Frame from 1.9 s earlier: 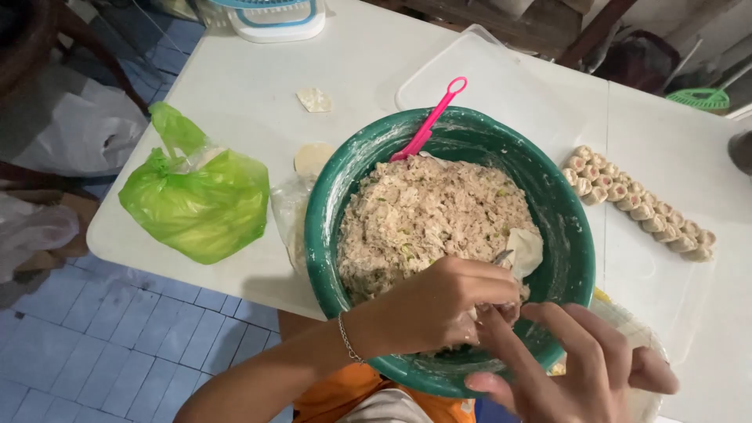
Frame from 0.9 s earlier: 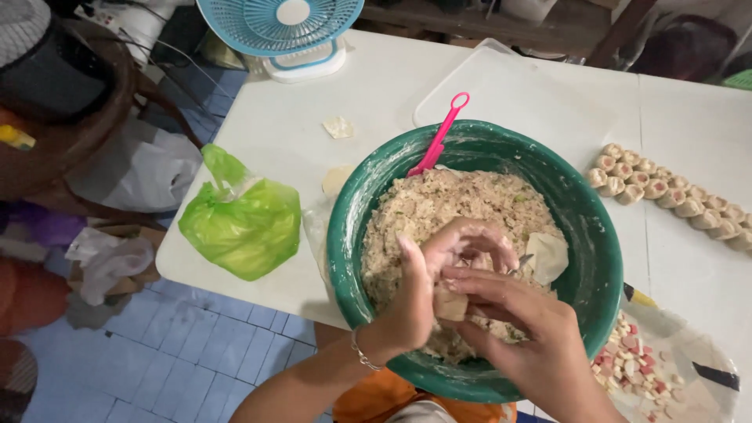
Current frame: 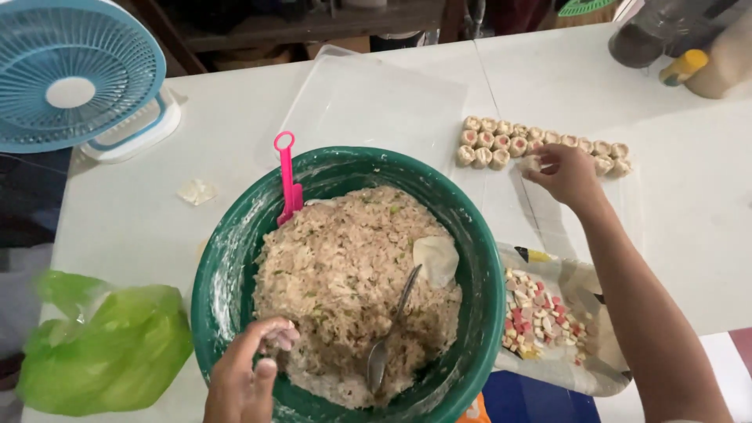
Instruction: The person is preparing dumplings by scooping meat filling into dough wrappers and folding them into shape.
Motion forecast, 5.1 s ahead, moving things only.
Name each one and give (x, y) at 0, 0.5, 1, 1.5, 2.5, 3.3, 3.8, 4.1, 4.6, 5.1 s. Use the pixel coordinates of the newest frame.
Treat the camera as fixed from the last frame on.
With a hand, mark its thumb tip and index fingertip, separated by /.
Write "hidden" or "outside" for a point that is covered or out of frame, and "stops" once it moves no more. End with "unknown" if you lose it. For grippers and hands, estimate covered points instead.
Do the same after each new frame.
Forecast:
shaped dumpling: (530, 166) (516, 160) (515, 161) (511, 164) (502, 172) stops
metal spoon: (389, 330) (389, 330) (389, 330) (389, 330) hidden (392, 344) (393, 328) (378, 355) (396, 305) (408, 304)
round dough wrapper / dumpling: (436, 258) (436, 258) (436, 258) (436, 258) (384, 280) (266, 293) (260, 298) (250, 298) (318, 344) (274, 321)
left hand: (271, 339)/(292, 326) (277, 345)/(294, 328) (275, 344)/(296, 331) (316, 341)/(313, 322) (278, 333)/(354, 327) (232, 321)/(251, 286) (217, 332)/(241, 288) (208, 332)/(232, 289) (291, 370)/(285, 341) (246, 361)/(262, 316)
right hand: (523, 172)/(532, 154) (525, 165)/(519, 154) (523, 170)/(524, 157) (482, 171)/(476, 153) (383, 330)/(376, 321) (451, 356)/(399, 353) (422, 343)/(442, 348) (391, 370)/(393, 365) (413, 319)/(417, 337) (433, 333)/(442, 328)

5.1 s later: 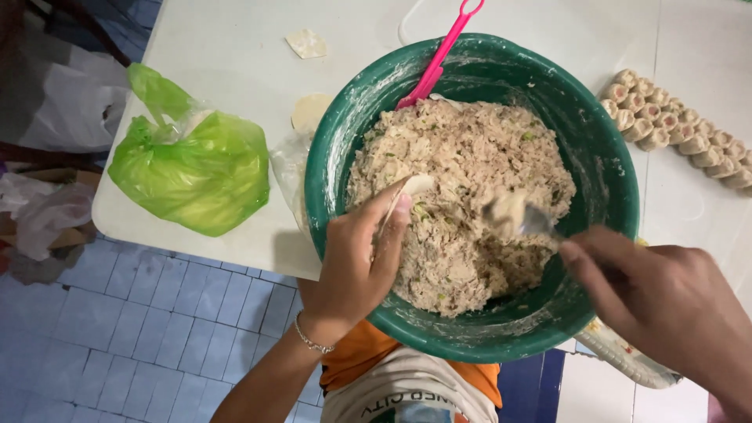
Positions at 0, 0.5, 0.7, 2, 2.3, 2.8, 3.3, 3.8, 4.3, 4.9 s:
metal spoon: (543, 228) (504, 253) (497, 271) (553, 241) (478, 275) (512, 212) (557, 223) (504, 262) (467, 294) (472, 292)
round dough wrapper / dumpling: (407, 193) (407, 195) (405, 193) (420, 249) (427, 227) (448, 247) (485, 313) (387, 207) (396, 210) (391, 200)
left hand: (403, 213)/(412, 180) (401, 210)/(409, 179) (398, 209)/(405, 177) (399, 228)/(425, 256) (408, 242)/(400, 214) (421, 238)/(463, 204) (537, 355)/(511, 255) (435, 209)/(403, 202) (429, 214)/(412, 186) (418, 213)/(402, 198)
right hand: (573, 262)/(575, 262) (568, 280)/(536, 268) (554, 285)/(525, 278) (584, 251)/(588, 273) (509, 307)/(519, 303) (497, 275)/(519, 269) (516, 317)/(507, 277) (545, 292)/(553, 290) (534, 316)/(502, 297) (513, 308)/(494, 301)

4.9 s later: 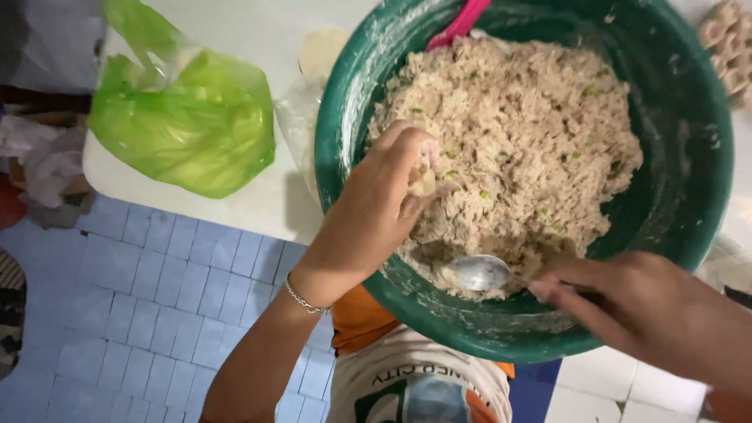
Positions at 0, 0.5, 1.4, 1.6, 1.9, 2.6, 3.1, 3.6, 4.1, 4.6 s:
metal spoon: (503, 277) (580, 320) (601, 272) (587, 290) (609, 265) (601, 264) (640, 274) (592, 288) (613, 294) (647, 280)
round dough wrapper / dumpling: (422, 176) (501, 289) (499, 237) (494, 224) (487, 207) (478, 206) (489, 196) (494, 199) (498, 201) (502, 204)
left hand: (456, 195)/(438, 176) (545, 340)/(542, 303) (533, 281)/(537, 197) (528, 262)/(520, 234) (497, 236)/(520, 187) (528, 255)/(522, 171) (508, 215)/(533, 189) (537, 237)/(526, 230) (539, 232)/(543, 207) (545, 251)/(535, 177)
right hand: (552, 302)/(529, 291) (610, 313)/(627, 317) (617, 299)/(632, 275) (609, 314)/(611, 288) (612, 291)/(632, 278) (599, 281)/(617, 272) (631, 284)/(668, 309) (597, 303)/(606, 295) (601, 295)/(618, 293) (633, 284)/(665, 313)

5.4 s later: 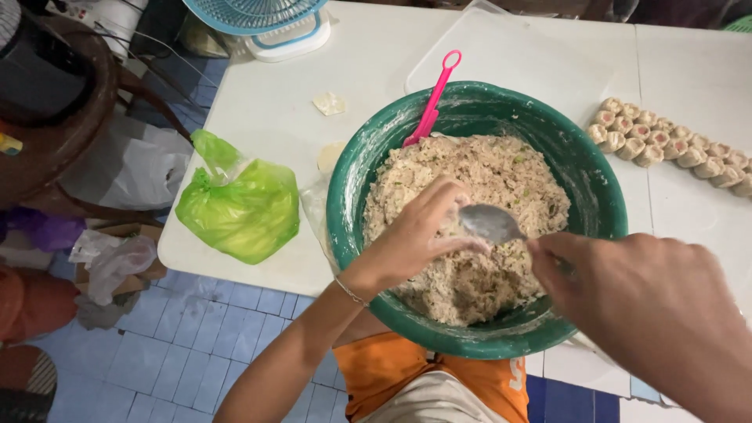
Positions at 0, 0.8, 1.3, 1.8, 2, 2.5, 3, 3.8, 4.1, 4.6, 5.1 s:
metal spoon: (510, 230) (527, 235) (510, 249) stops
round dough wrapper / dumpling: (452, 221) (442, 217) (420, 239) (445, 247) (445, 253) (485, 271) (459, 308) (433, 283) (445, 283) (511, 298) (496, 298)
small red sausage piece: hidden hidden hidden hidden hidden hidden hidden (653, 307) (662, 322) (597, 307) (517, 289)
left hand: (483, 245)/(475, 207) (477, 237)/(454, 227) (466, 280)/(457, 247) (386, 238)/(441, 168) (381, 205)/(490, 184) (500, 236)/(545, 208) (502, 347)/(492, 310) (472, 310)/(449, 293) (490, 315)/(463, 294) (554, 307)/(526, 299) (527, 317)/(514, 300)
right hand: (535, 257)/(565, 271) (555, 248)/(572, 257) (494, 252)/(501, 222) (449, 273)/(449, 232) (446, 280)/(441, 238) (465, 294)/(463, 261) (533, 333)/(544, 276) (651, 316)/(639, 295) (649, 329)/(654, 313) (548, 318)/(533, 285) (515, 304)/(524, 272)

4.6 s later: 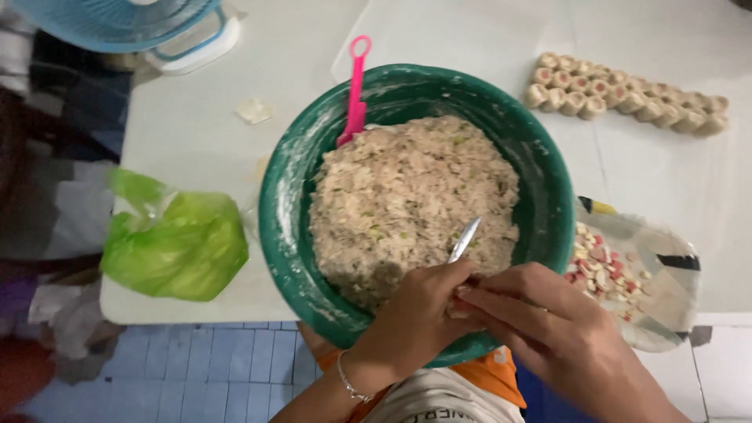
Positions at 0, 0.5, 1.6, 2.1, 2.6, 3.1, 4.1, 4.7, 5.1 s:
round dough wrapper / dumpling: (456, 308) (442, 306) (432, 311) (423, 313) (417, 294) (422, 306) (417, 306) (402, 302) (397, 295)
small red sausage piece: (545, 296) (455, 303) (444, 305) (431, 306) (421, 289) (424, 300) (424, 300) (406, 296) (409, 294)
left hand: (499, 311)/(472, 304) (477, 321)/(461, 306) (478, 328)/(445, 314) (464, 320)/(426, 320) (449, 311)/(450, 277) (463, 320)/(441, 313) (454, 321)/(450, 294) (447, 336)/(437, 316) (371, 384)/(401, 231)
right hand: (490, 330)/(470, 296) (457, 319)/(458, 284) (448, 323)/(448, 300) (433, 352)/(441, 314) (503, 368)/(507, 322) (445, 378)/(438, 320) (442, 383)/(434, 309) (501, 326)/(495, 275) (403, 315)/(405, 273)

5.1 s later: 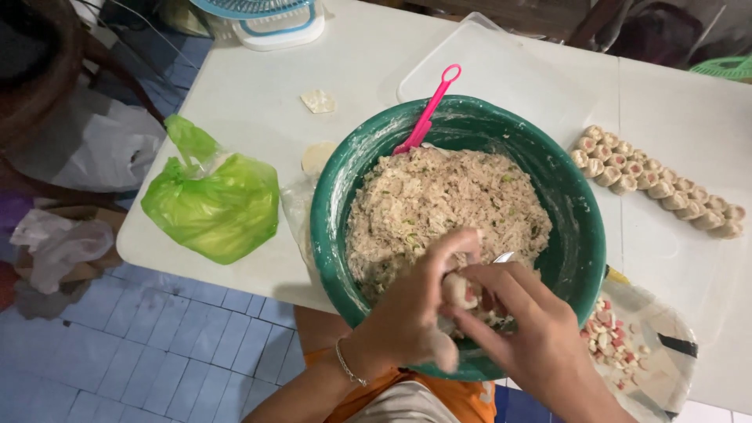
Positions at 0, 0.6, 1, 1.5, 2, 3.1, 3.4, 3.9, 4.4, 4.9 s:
round dough wrapper / dumpling: (461, 291) (431, 299) (583, 276) (660, 199) (645, 191) (656, 181) hidden hidden hidden hidden
small red sausage piece: (470, 294) hidden hidden hidden (648, 188) hidden hidden hidden hidden hidden
flat round dough wrapper: (317, 159) (317, 159) (317, 159) (317, 159) (317, 159) (317, 159) (317, 159) (333, 151) (327, 153) (311, 125)
left hand: (448, 356)/(472, 236) (362, 248)/(474, 242) (424, 266)/(455, 261) (355, 280)/(371, 268) (334, 295)/(349, 280) (399, 253)/(405, 255) (283, 185)/(285, 177) (343, 158)/(331, 144) (317, 149)/(321, 151) (306, 119)/(312, 100)
right hand: (449, 315)/(461, 277) (435, 316)/(429, 288) (579, 298)/(582, 262) (648, 203)/(661, 191) (639, 200)/(656, 187) (640, 232)/(658, 208) (535, 282)/(540, 257) (534, 265)/(538, 251) (545, 267)/(547, 246) (521, 266)/(523, 253)

